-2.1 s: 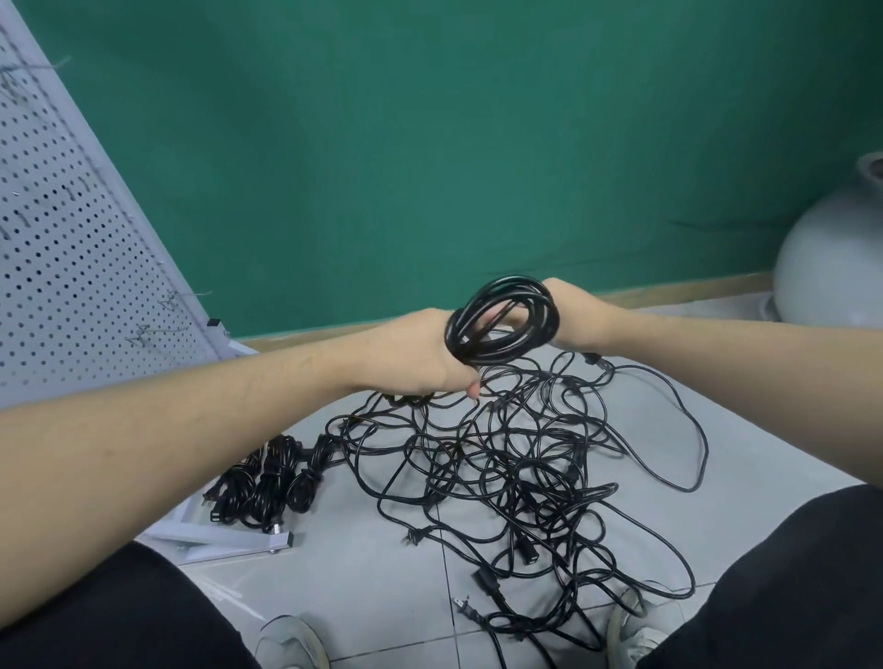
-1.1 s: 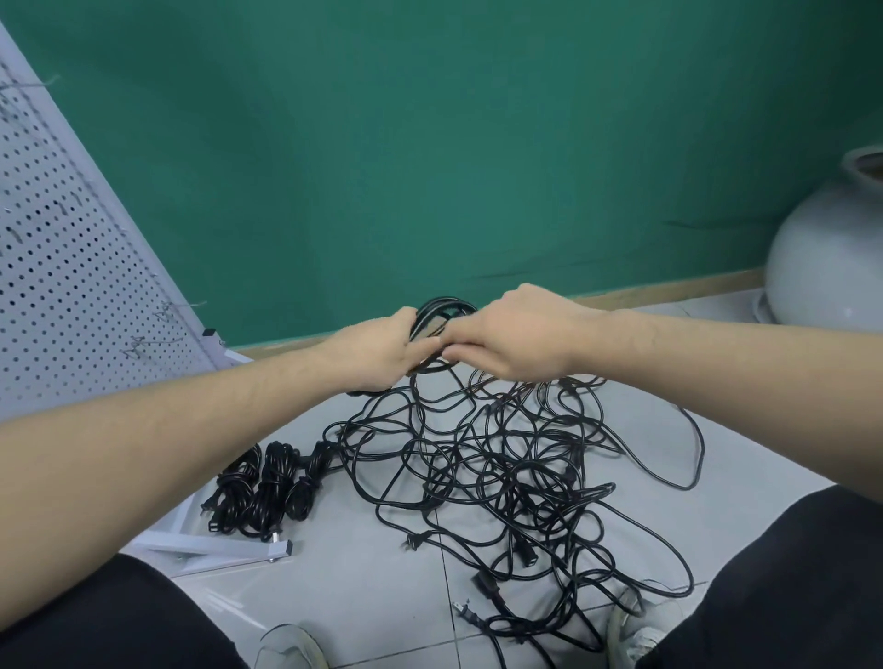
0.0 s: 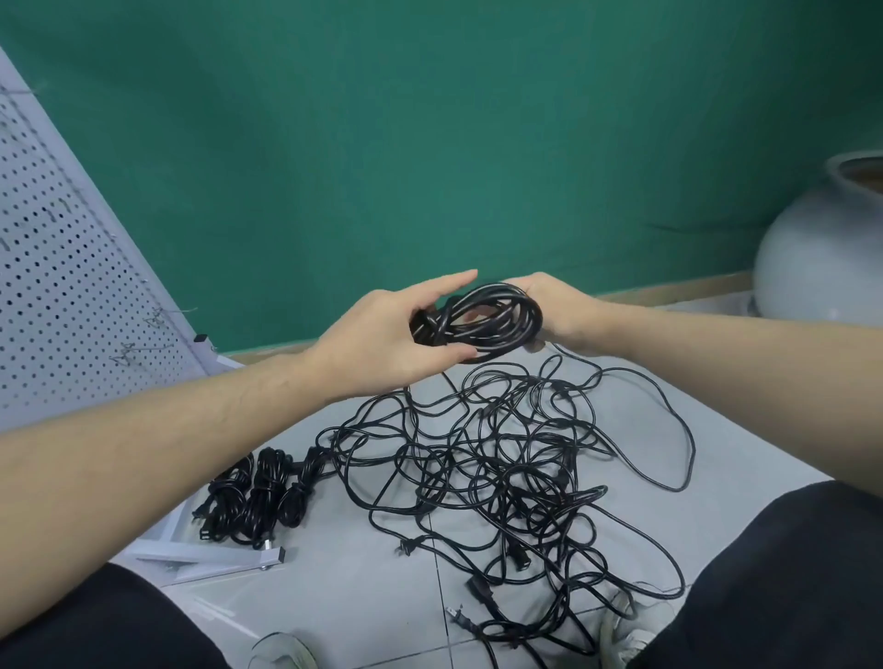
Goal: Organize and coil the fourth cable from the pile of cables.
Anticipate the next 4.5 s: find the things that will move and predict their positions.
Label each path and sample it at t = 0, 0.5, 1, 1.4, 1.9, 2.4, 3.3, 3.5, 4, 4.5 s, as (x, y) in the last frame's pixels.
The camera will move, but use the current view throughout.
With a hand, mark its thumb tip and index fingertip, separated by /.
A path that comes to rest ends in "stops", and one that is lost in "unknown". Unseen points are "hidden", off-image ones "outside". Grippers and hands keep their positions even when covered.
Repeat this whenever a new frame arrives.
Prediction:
coiled black power cable: (462, 321) (419, 287) (430, 294) (419, 323) (409, 335) (413, 321) (406, 306) (406, 302) (416, 291) (429, 294)
left hand: (469, 349)/(475, 263) (434, 284)/(406, 292) (437, 298)/(414, 289) (427, 306)/(421, 316) (431, 325)/(425, 325) (413, 288)/(409, 298) (401, 288)/(393, 297) (392, 272)/(393, 286) (405, 269)/(403, 277) (420, 266)/(412, 284)
right hand: (490, 321)/(482, 330) (433, 328)/(422, 332) (435, 279)/(440, 307) (448, 306)/(446, 321) (442, 311)/(435, 311) (437, 294)/(439, 302) (426, 313)/(415, 312) (445, 278)/(439, 282) (443, 269)/(440, 277) (426, 275)/(433, 270)

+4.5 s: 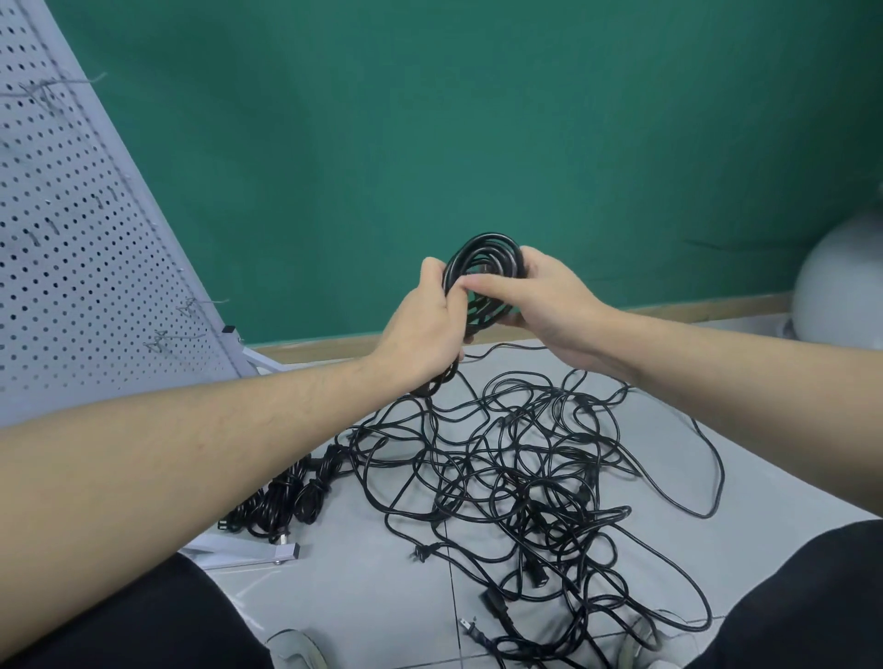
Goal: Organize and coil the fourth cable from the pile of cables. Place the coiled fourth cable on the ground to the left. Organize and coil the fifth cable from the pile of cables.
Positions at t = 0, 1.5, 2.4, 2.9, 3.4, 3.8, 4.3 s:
coiled black power cable: (473, 301) (496, 350) (340, 461) (311, 524) (328, 535) stops
long loose black power cable: hidden hidden hidden hidden (359, 426) (388, 362) (429, 253)
left hand: (463, 272)/(453, 289) (482, 332)/(466, 356) (353, 433)/(338, 441) (315, 505)/(308, 510) (346, 466)/(343, 438) (385, 412)/(386, 387) (462, 366)/(457, 337)
right hand: (469, 281)/(474, 276) (482, 285)/(483, 299) (394, 424)/(395, 413) (362, 459)/(373, 466) (366, 425)/(375, 444) (393, 376)/(402, 394) (439, 263)/(424, 282)

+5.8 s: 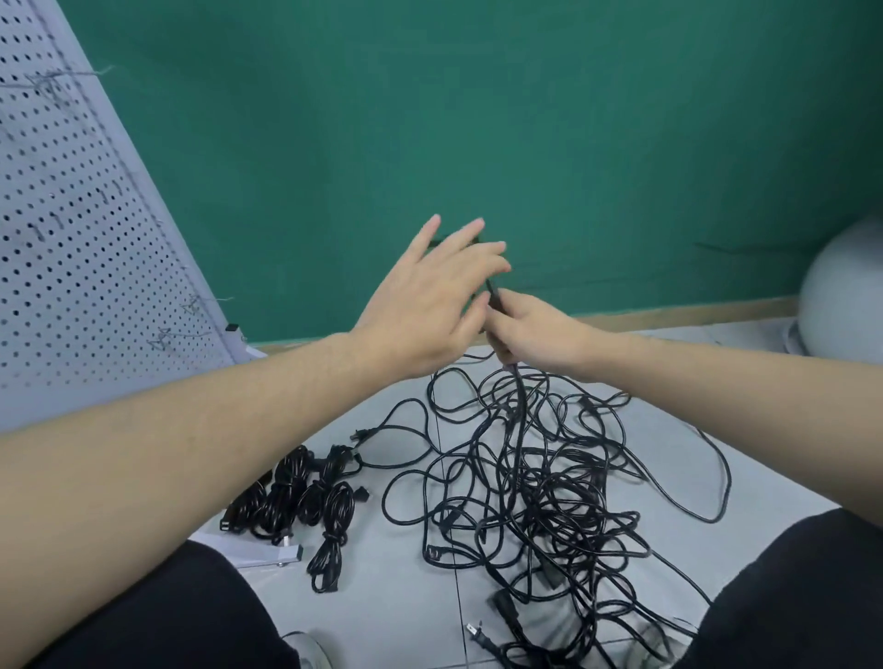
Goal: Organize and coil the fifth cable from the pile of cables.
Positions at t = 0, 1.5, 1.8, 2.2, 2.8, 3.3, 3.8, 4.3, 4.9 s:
long loose black power cable: (494, 294) (473, 311) (484, 319) (516, 276) (487, 279) (519, 312) (479, 287) (455, 382) (496, 321)
left hand: (478, 292)/(493, 274) (404, 306)/(421, 343) (482, 309)/(500, 336) (468, 270)/(467, 282) (418, 303)/(421, 329) (511, 289)/(484, 332) (444, 283)/(428, 300) (391, 367)/(381, 411) (477, 292)/(422, 315)
right hand: (475, 309)/(487, 329) (528, 265)/(556, 290) (495, 298)/(524, 307) (510, 357)/(515, 380) (548, 276)/(573, 292) (488, 331)/(521, 360) (535, 369)/(537, 382) (523, 319)/(540, 329) (506, 427)/(540, 421)

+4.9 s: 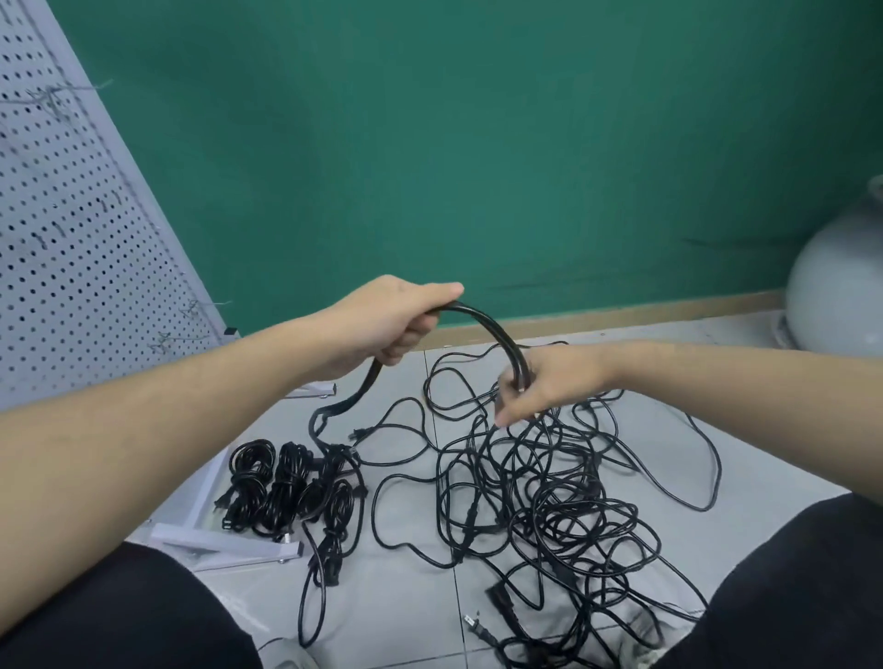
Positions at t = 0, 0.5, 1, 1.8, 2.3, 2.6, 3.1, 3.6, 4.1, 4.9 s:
long loose black power cable: (480, 316) (430, 328) (428, 330) (432, 346) (429, 348) (408, 407) (389, 348) (440, 327) (419, 360) (456, 322)
left hand: (461, 288)/(408, 311) (367, 334)/(322, 361) (461, 291)/(436, 343) (396, 400)/(401, 392) (447, 323)/(368, 333) (379, 394)/(321, 392) (408, 292)/(421, 358) (428, 283)/(348, 292) (377, 370)/(362, 403) (449, 285)/(379, 297)
right hand: (493, 417)/(524, 410) (490, 335)/(510, 357) (433, 328)/(445, 350) (459, 349)/(488, 362) (439, 428)/(469, 418) (497, 370)/(523, 386) (412, 325)/(420, 348) (486, 421)/(515, 409) (477, 319)/(472, 341) (465, 399)/(479, 408)

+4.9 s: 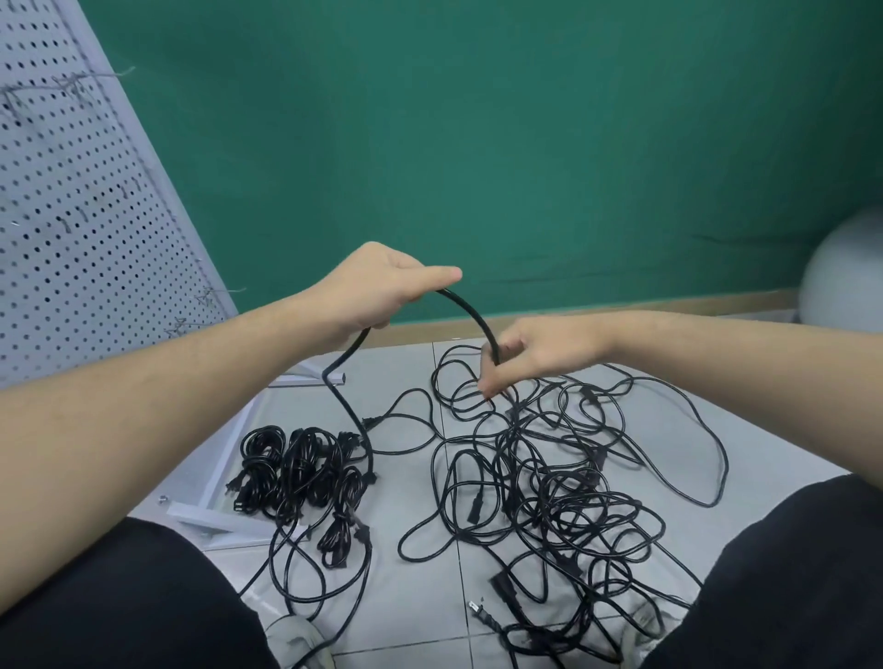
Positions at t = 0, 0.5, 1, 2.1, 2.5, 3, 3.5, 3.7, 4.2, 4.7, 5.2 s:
long loose black power cable: (469, 309) (435, 339) (440, 324) (431, 343) (504, 306) (453, 302) (431, 339) (426, 356) (457, 311) (429, 351) (476, 321)
left hand: (463, 272)/(395, 282) (355, 341)/(325, 369) (468, 295)/(441, 335) (442, 275)/(455, 320) (499, 282)/(431, 314) (414, 251)/(367, 294) (433, 277)/(440, 340) (468, 303)/(451, 357) (431, 249)/(370, 269) (398, 311)/(404, 350) (457, 295)/(413, 306)
right hand: (476, 385)/(490, 395) (528, 309)/(538, 328) (450, 328)/(469, 350) (454, 321)/(462, 343) (466, 379)/(515, 364) (515, 340)/(542, 351) (438, 314)/(447, 342) (442, 345)/(464, 363) (514, 394)/(534, 394) (485, 328)/(488, 350) (479, 385)/(504, 398)

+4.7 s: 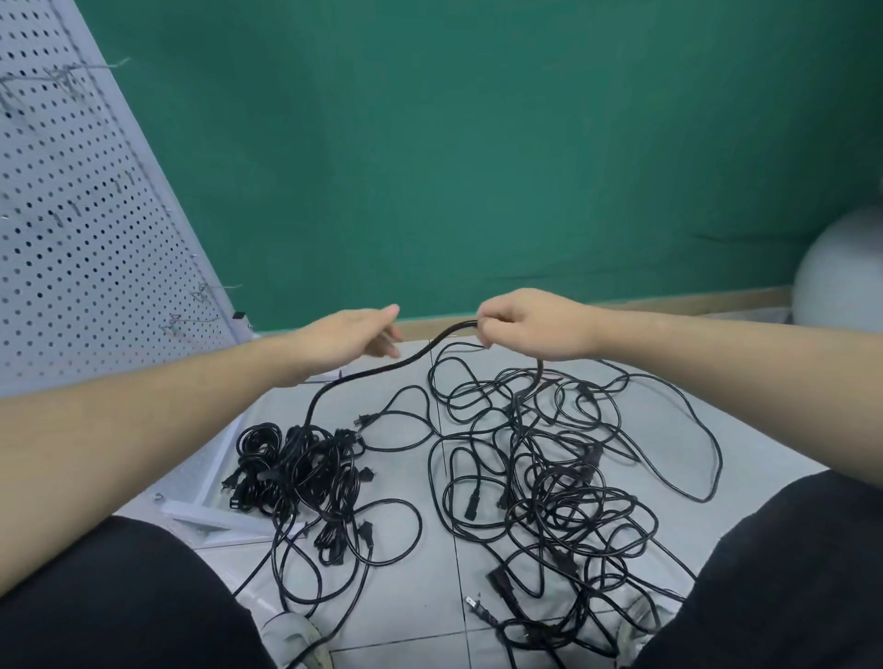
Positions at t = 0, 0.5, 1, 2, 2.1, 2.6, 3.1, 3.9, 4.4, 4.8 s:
long loose black power cable: (428, 348) (475, 317) (450, 302) (460, 319) (452, 325) (466, 329) (458, 322) (477, 316) (434, 295) (449, 341)
left hand: (397, 307)/(402, 347) (456, 291)/(412, 302) (387, 317)/(359, 335) (412, 293)/(355, 309) (386, 328)/(347, 345) (479, 302)/(450, 339) (417, 282)/(357, 296) (475, 264)/(408, 281) (386, 233)/(345, 258) (441, 290)/(444, 339)
right hand: (483, 325)/(487, 346) (478, 382)/(502, 394) (522, 290)/(516, 309) (529, 347)/(542, 352) (523, 315)/(538, 326) (458, 349)/(477, 352) (515, 373)/(526, 382) (496, 396)/(504, 402) (473, 338)/(529, 372) (456, 296)/(473, 297)

